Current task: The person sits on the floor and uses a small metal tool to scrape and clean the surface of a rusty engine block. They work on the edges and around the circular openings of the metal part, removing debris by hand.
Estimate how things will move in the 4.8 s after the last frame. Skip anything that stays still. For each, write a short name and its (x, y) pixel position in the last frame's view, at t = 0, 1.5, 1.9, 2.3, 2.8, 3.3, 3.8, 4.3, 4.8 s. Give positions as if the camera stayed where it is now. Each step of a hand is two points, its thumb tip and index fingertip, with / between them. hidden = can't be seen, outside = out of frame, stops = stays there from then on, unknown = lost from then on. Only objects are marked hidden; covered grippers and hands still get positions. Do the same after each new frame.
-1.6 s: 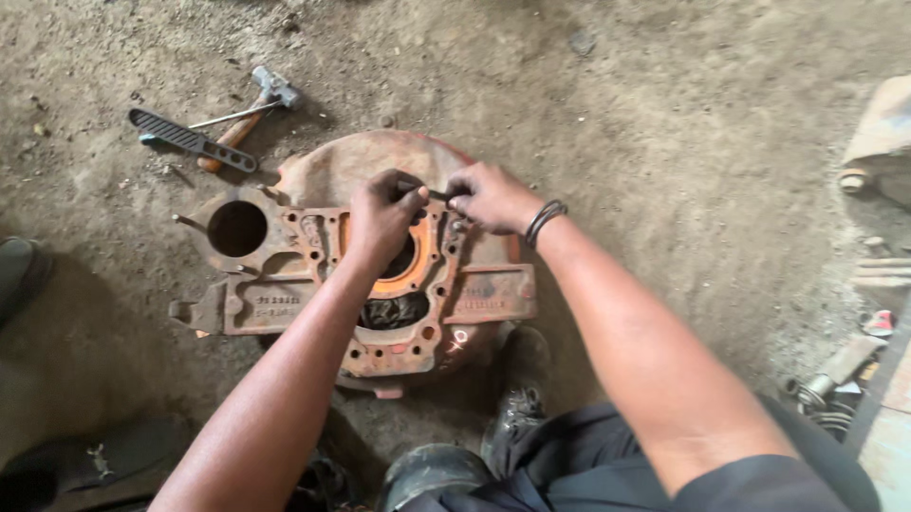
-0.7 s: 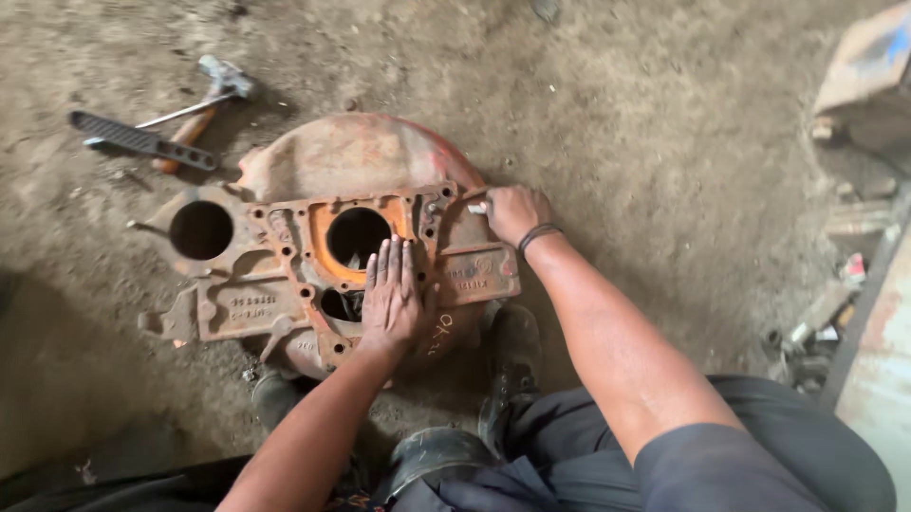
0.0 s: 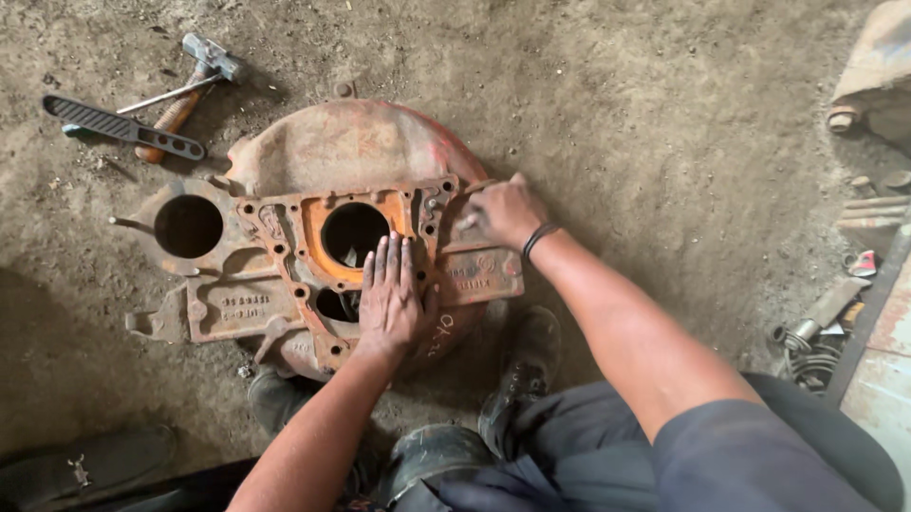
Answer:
small metal scraper blade: (468, 220) (468, 208) (476, 191) (452, 215) (473, 195) (467, 211) (468, 198) (453, 217) (450, 216)
right hand: (469, 214)/(473, 215) (469, 213)/(474, 202) (481, 187)/(492, 187) (461, 213)/(465, 208) (481, 192)/(490, 191) (467, 206)/(474, 204) (475, 194)/(481, 191) (464, 223)/(471, 220) (463, 225)/(472, 224)

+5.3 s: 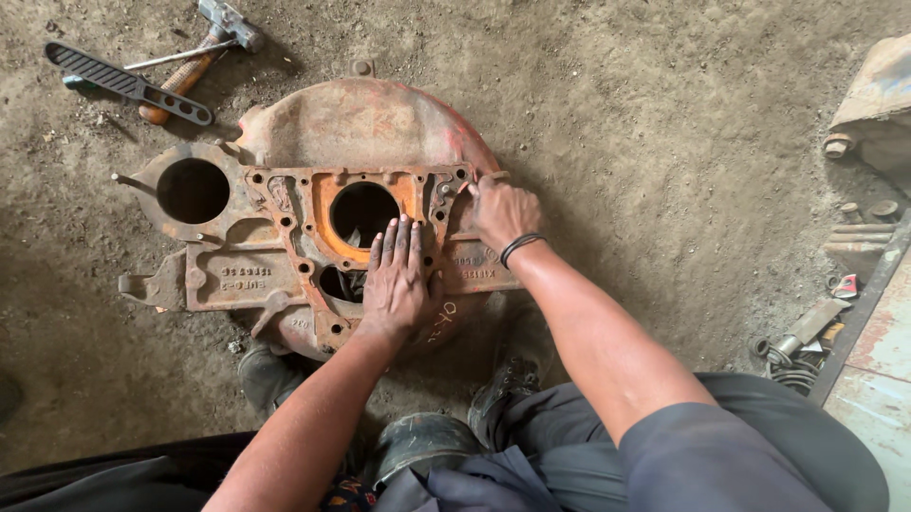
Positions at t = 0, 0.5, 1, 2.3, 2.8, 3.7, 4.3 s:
small metal scraper blade: (471, 188) (466, 197) (465, 189) (476, 185) (474, 195) (471, 175) (480, 159)
right hand: (478, 191)/(488, 192) (473, 197)/(485, 204) (470, 191)/(481, 181) (480, 191)/(482, 187) (481, 204)/(483, 190) (478, 176)/(482, 177) (478, 156)/(478, 166)

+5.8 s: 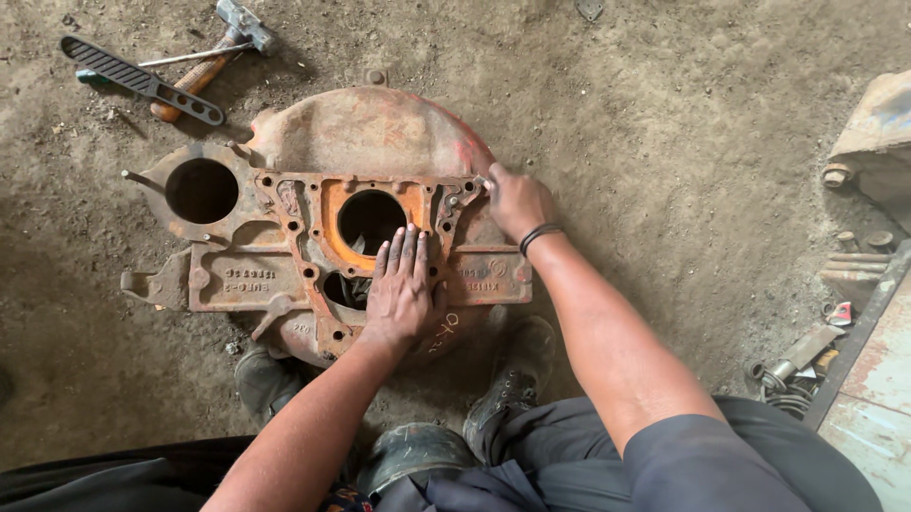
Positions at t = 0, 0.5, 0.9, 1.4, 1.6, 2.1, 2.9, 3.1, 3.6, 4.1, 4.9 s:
small metal scraper blade: (487, 182) (466, 203) (466, 209) (454, 224) (454, 225) (463, 222) (458, 218) (455, 236) (449, 240) (449, 246) (465, 223)
left hand: (440, 282)/(416, 230) (441, 282)/(417, 229) (440, 285)/(416, 230) (438, 282)/(415, 228) (440, 281)/(415, 227) (436, 322)/(403, 236) (434, 319)/(397, 230) (434, 320)/(397, 231) (434, 320)/(399, 230) (436, 317)/(399, 228) (432, 275)/(430, 237)
right hand: (494, 184)/(494, 178) (479, 216)/(476, 189) (477, 217)/(472, 201) (468, 229)/(457, 214) (467, 230)/(461, 219) (474, 224)/(466, 216) (474, 227)/(470, 216) (468, 244)/(459, 234) (455, 239)/(449, 232) (460, 248)/(457, 243) (472, 227)/(477, 230)

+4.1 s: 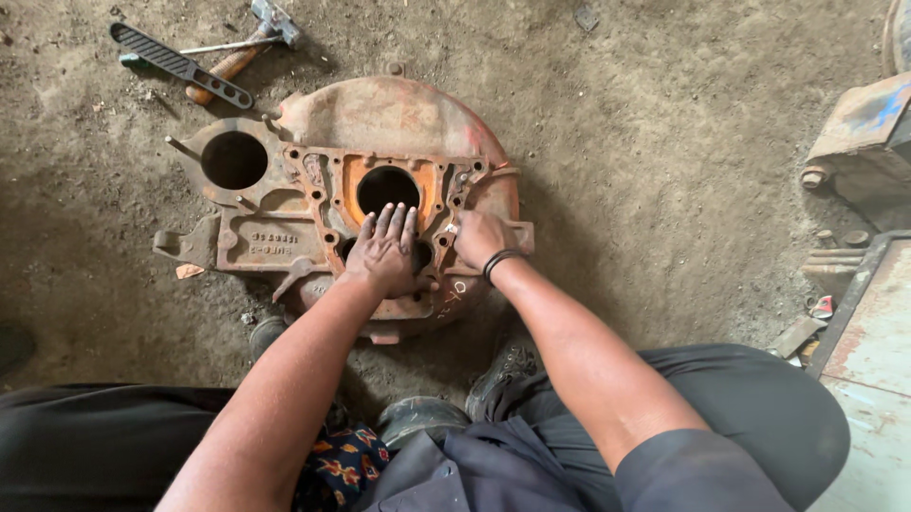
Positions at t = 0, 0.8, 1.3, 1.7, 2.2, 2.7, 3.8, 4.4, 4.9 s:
small metal scraper blade: (451, 228) (466, 212) (459, 216) (468, 211) (469, 214) (468, 213) (470, 199) stops
left hand: (439, 288)/(408, 205) (437, 248)/(436, 213) (447, 227)/(448, 221) (451, 221)/(441, 221) (430, 202)/(423, 206) (450, 210)/(440, 208) (443, 195)/(435, 189) (408, 235)/(389, 208) (408, 237)/(393, 221)
right hand: (462, 230)/(459, 227) (473, 216)/(476, 219) (464, 216)/(470, 219) (473, 210)/(476, 210) (476, 214)/(478, 215) (475, 215)/(478, 215) (477, 205)/(482, 194) (476, 205)/(477, 206) (469, 196)/(479, 201)

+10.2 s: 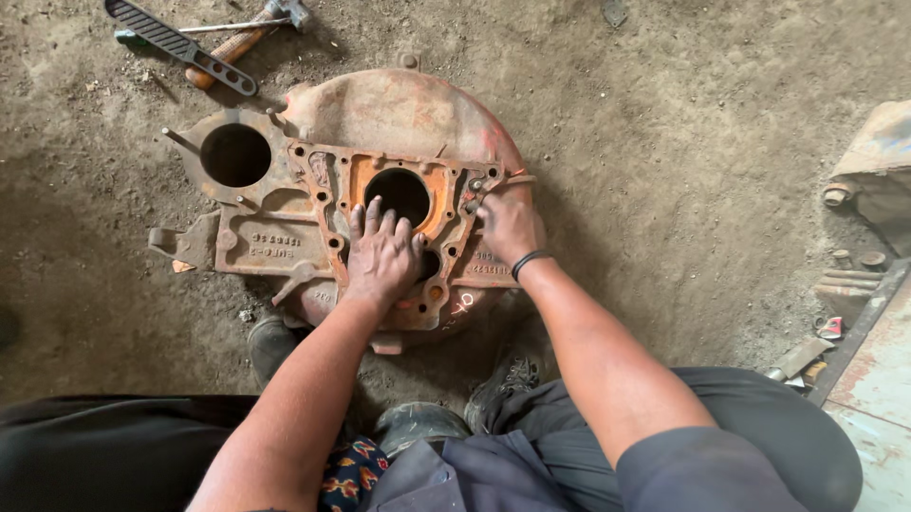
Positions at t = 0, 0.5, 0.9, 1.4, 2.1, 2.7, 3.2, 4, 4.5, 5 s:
small metal scraper blade: (480, 210) (474, 205) (474, 210) (471, 193) (493, 185) (466, 198) (491, 180) (467, 203) (484, 189) (456, 210)
right hand: (486, 210)/(485, 210) (491, 206)/(490, 211) (478, 213)/(477, 215) (471, 209)/(480, 199) (493, 179)/(500, 193) (465, 204)/(470, 202) (506, 172)/(505, 179) (475, 210)/(473, 208) (485, 187)/(486, 191) (476, 206)/(473, 211)

